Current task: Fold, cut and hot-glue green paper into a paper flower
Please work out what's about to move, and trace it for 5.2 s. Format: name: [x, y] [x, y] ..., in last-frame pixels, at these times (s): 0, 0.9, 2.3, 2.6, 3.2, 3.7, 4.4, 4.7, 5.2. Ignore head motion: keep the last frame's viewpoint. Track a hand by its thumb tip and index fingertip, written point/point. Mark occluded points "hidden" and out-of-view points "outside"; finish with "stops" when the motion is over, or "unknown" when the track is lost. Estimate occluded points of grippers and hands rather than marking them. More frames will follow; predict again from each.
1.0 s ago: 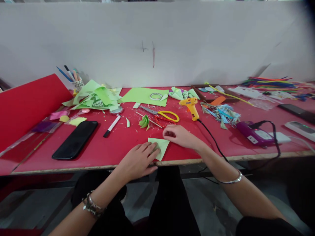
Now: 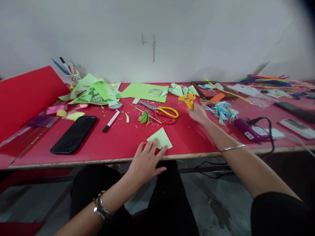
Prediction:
yellow hot glue gun: [188, 99] [181, 120] [178, 119] [178, 118] [180, 119] [182, 120] [185, 122] [185, 123] [188, 124]
left hand: [165, 167]/[166, 146] [177, 159]/[169, 138] [177, 159]/[170, 139] [177, 159]/[170, 138] [176, 159]/[170, 138] [176, 159]/[170, 138] [176, 159]/[170, 138] [174, 161]/[167, 139] [173, 162]/[166, 142]
right hand: [188, 109]/[190, 108] [178, 129]/[185, 126] [179, 128]/[184, 125] [179, 127]/[184, 124] [181, 128]/[185, 126] [183, 129]/[186, 126] [187, 131]/[189, 128] [188, 131]/[190, 129] [190, 133]/[193, 132]

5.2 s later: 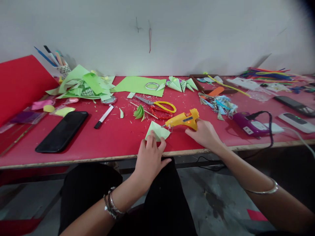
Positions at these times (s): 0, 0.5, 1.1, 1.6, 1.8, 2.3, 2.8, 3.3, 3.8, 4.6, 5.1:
light green folded paper: [157, 132] [157, 132] [158, 132] [157, 132] [157, 132] [157, 132] [157, 132] [152, 131] [151, 131] [154, 132] [154, 132]
yellow hot glue gun: [186, 119] [189, 120] [194, 123] [196, 124] [196, 125] [198, 125] [203, 96] [191, 94] stops
left hand: [169, 159]/[162, 138] [168, 158]/[163, 138] [169, 158]/[162, 138] [169, 158]/[162, 138] [169, 158]/[163, 138] [169, 158]/[162, 138] [157, 140]/[150, 134] [144, 133]/[142, 133] [143, 137]/[148, 134] [150, 152]/[153, 138] [151, 152]/[151, 134]
right hand: [188, 128]/[191, 127] [191, 130]/[195, 129] [195, 132]/[199, 133] [197, 134]/[202, 135] [197, 134]/[202, 136] [199, 135]/[203, 136] [200, 106]/[201, 106] [190, 103]/[191, 99] stops

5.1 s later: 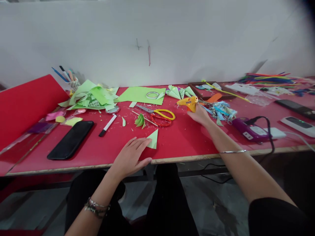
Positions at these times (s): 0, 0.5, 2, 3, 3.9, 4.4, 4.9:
light green folded paper: [153, 140] [151, 140] [141, 111] [142, 109] [130, 104] [131, 105] [140, 109]
left hand: [151, 159]/[151, 141] [149, 156]/[147, 138] [140, 115]/[139, 120] [148, 113]/[146, 119] [136, 106]/[136, 112] [137, 107]/[136, 113] [145, 112]/[141, 119]
right hand: [187, 112]/[191, 107] [180, 122]/[180, 122] [151, 116]/[152, 124] [148, 115]/[152, 121] [155, 112]/[153, 115] [167, 97]/[166, 100] [148, 116]/[150, 118]

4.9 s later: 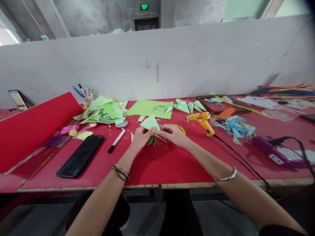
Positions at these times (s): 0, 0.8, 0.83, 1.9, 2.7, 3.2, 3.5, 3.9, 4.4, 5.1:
light green folded paper: [151, 125] [158, 128] [158, 128] [161, 132] [161, 131] [161, 126] [161, 126] [160, 126] [158, 123] [153, 121]
left hand: [156, 128]/[152, 135] [153, 126]/[153, 137] [153, 126]/[153, 137] [156, 129]/[155, 140] [156, 129]/[154, 139] [160, 132]/[156, 140] [159, 131]/[154, 140] [158, 130]/[151, 139] [155, 128]/[150, 137] [152, 125]/[148, 135]
right hand: [159, 132]/[161, 134] [159, 133]/[166, 138] [160, 133]/[165, 138] [161, 129]/[164, 135] [163, 126]/[165, 133] [161, 128]/[164, 133] [159, 133]/[162, 137] [157, 138]/[161, 139] [157, 138]/[161, 142] [158, 137]/[158, 140]

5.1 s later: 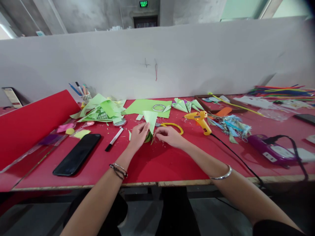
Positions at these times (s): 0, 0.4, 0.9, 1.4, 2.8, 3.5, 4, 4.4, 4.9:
light green folded paper: [151, 120] [151, 119] [155, 122] [151, 121] [148, 131] [146, 129] [151, 133] [151, 133] [153, 135]
left hand: [149, 124]/[146, 133] [150, 123]/[147, 133] [156, 128]/[153, 131] [154, 126]/[152, 128] [154, 131]/[151, 128] [151, 129]/[150, 129] [154, 136]/[154, 131] [154, 137]/[153, 134] [151, 137]/[154, 132]
right hand: [155, 136]/[155, 138] [154, 138]/[157, 141] [156, 137]/[157, 139] [155, 135]/[159, 141] [156, 134]/[151, 127] [158, 135]/[148, 128] [157, 136]/[153, 135] [154, 138]/[152, 138] [152, 142]/[151, 141]

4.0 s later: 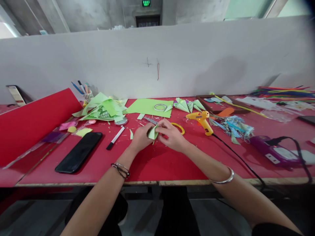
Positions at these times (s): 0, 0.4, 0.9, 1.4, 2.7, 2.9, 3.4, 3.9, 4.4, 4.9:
left hand: [155, 135]/[155, 130] [155, 136]/[155, 133] [152, 136]/[156, 132] [153, 136]/[153, 132] [155, 137]/[153, 135] [159, 139]/[153, 136] [156, 136]/[153, 134] [158, 138]/[154, 134] [157, 138]/[154, 135] [157, 140]/[153, 141]
right hand: [158, 135]/[154, 134] [155, 137]/[153, 137] [153, 142]/[152, 140] [153, 139]/[153, 138] [154, 142]/[151, 141] [154, 145]/[149, 144] [154, 142]/[149, 139] [154, 144]/[149, 140] [155, 139]/[154, 139] [153, 143]/[152, 122]

